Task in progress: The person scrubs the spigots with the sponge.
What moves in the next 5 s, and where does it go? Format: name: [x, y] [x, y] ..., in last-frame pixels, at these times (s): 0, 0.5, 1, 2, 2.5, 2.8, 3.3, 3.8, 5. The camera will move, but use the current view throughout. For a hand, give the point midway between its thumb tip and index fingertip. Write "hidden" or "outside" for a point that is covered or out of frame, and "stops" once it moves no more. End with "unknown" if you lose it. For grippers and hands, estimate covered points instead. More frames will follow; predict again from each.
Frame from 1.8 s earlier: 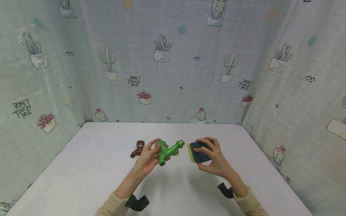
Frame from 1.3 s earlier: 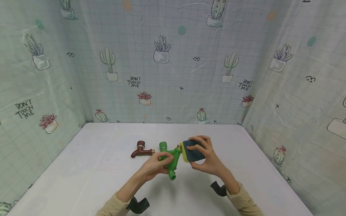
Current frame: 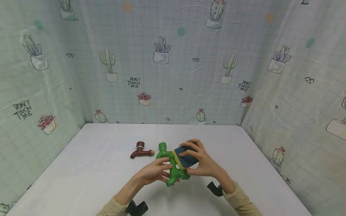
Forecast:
green spigot: [175, 172] [173, 175] [170, 169] [166, 158] [166, 158] [167, 158] [166, 156] [167, 155] [172, 158]
yellow and dark green sponge: [185, 157] [187, 159] [190, 152] [183, 166] [181, 157] [184, 162] [184, 157] [191, 153] [188, 147]
left hand: [175, 164] [176, 169] [171, 160] [163, 151] [165, 150] [163, 150] [160, 151] [158, 149] [177, 157]
right hand: [181, 163] [184, 164] [184, 155] [176, 171] [174, 164] [177, 171] [177, 166] [183, 162] [181, 150]

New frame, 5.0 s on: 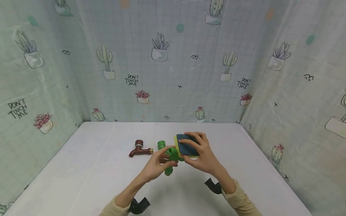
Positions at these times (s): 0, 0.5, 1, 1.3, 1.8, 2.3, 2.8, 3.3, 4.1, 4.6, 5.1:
green spigot: [171, 157] [169, 153] [166, 152] [168, 155] [168, 154] [171, 157] [172, 166] [170, 164] [172, 166] [167, 160] [172, 163]
yellow and dark green sponge: [187, 146] [187, 157] [192, 151] [186, 149] [187, 154] [188, 150] [188, 154] [189, 148] [179, 148] [186, 143] [180, 143]
left hand: [176, 156] [169, 150] [166, 149] [168, 151] [164, 149] [168, 154] [172, 160] [170, 157] [172, 152] [169, 152] [174, 152]
right hand: [180, 149] [179, 165] [184, 159] [178, 154] [181, 163] [180, 162] [180, 166] [183, 154] [170, 154] [178, 147] [174, 146]

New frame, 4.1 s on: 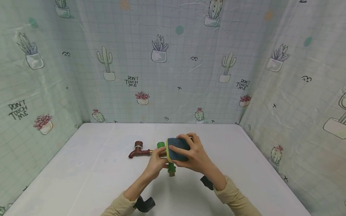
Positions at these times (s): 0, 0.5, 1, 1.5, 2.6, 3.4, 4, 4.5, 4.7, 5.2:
green spigot: [172, 167] [167, 161] [172, 164] [175, 161] [167, 151] [192, 149] [192, 152] stops
yellow and dark green sponge: [178, 149] [186, 144] [180, 144] [180, 144] [205, 148] [223, 149] [222, 150] [219, 150] [217, 152] [197, 165]
left hand: [172, 153] [169, 153] [174, 153] [173, 152] [161, 142] [189, 140] [188, 141] [187, 140] [183, 137] [160, 145]
right hand: [170, 155] [178, 148] [174, 147] [176, 146] [199, 151] [218, 151] [216, 152] [213, 153] [211, 154] [191, 165]

